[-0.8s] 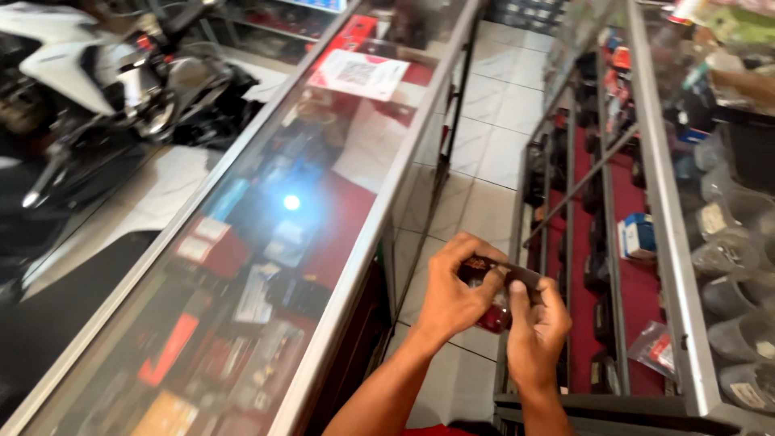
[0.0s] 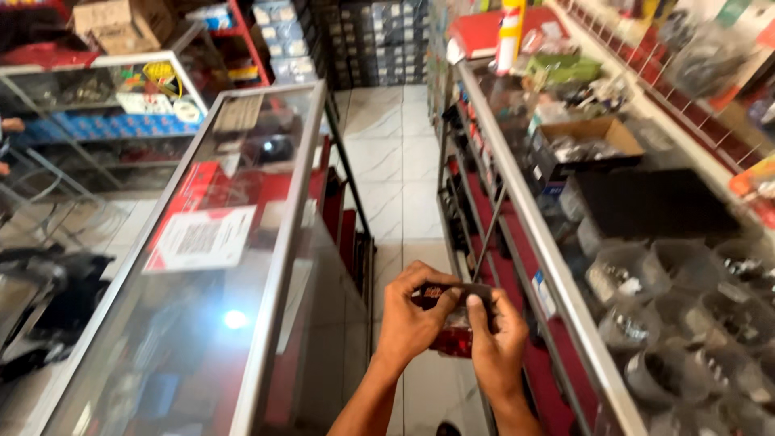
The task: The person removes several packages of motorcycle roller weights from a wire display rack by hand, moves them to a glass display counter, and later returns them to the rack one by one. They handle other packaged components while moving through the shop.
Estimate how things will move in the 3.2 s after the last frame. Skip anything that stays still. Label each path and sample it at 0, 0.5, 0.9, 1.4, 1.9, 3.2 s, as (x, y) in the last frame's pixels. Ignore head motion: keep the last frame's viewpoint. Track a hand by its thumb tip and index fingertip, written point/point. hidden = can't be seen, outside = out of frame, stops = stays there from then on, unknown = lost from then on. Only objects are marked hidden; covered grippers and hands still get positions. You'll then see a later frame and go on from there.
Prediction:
small red and black parts package: (453, 317) (476, 248) (463, 196) (429, 133) (418, 101) (459, 6)
left hand: (455, 291)/(456, 285) (469, 226)/(472, 232) (460, 176)/(460, 182) (430, 118)/(430, 121) (419, 89)/(418, 92) outside/(460, 2)
right hand: (473, 298)/(465, 297) (492, 234)/(485, 235) (472, 184)/(469, 187) (438, 122)/(438, 124) (426, 92)/(426, 95) outside

